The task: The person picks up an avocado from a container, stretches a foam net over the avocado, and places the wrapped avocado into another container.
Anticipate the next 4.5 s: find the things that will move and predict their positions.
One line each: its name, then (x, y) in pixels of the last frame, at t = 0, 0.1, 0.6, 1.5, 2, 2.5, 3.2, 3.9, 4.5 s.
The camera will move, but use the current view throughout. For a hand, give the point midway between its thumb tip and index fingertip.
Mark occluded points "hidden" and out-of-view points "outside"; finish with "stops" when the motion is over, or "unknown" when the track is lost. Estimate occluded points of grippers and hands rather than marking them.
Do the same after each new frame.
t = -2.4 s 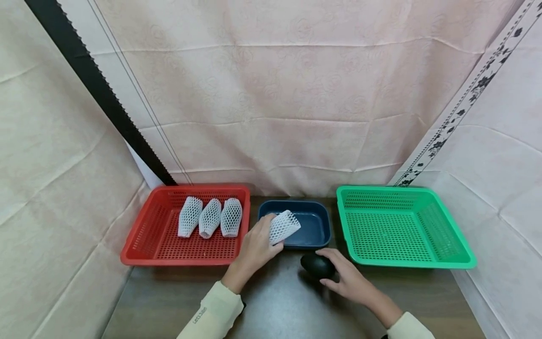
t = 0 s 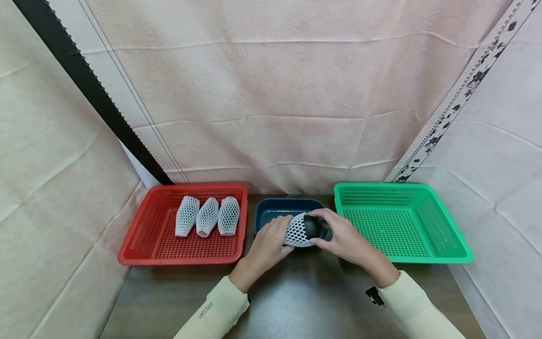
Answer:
dark avocado: (307, 227) (306, 228) (303, 231) (308, 228) (306, 229) (304, 230) (298, 231) (286, 227) (248, 211)
white foam net sleeve: (296, 231) (296, 232) (297, 233) (300, 228) (303, 230) (303, 231) (301, 231) (288, 227) (252, 210)
left hand: (294, 230) (296, 230) (298, 232) (288, 226) (293, 228) (296, 228) (299, 230) (286, 226) (248, 210)
right hand: (307, 228) (306, 229) (304, 230) (317, 225) (318, 226) (310, 226) (308, 228) (301, 223) (283, 230)

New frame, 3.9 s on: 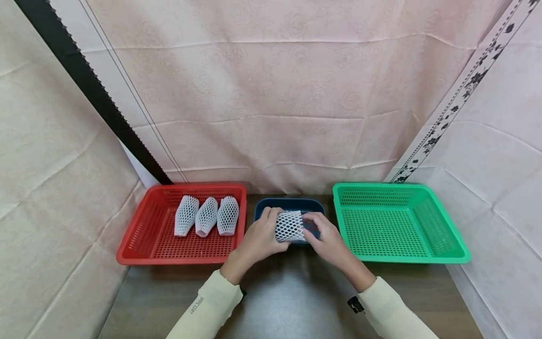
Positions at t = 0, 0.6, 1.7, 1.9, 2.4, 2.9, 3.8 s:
dark avocado: (285, 227) (247, 211) (192, 196) (186, 196) (178, 196) (171, 198) hidden
white foam net sleeve: (287, 227) (251, 210) (194, 195) (189, 194) (180, 194) (173, 195) hidden
left hand: (284, 225) (247, 209) (190, 197) (185, 195) (176, 196) (168, 198) unknown
right hand: (299, 223) (282, 230) (239, 263) (237, 265) stops

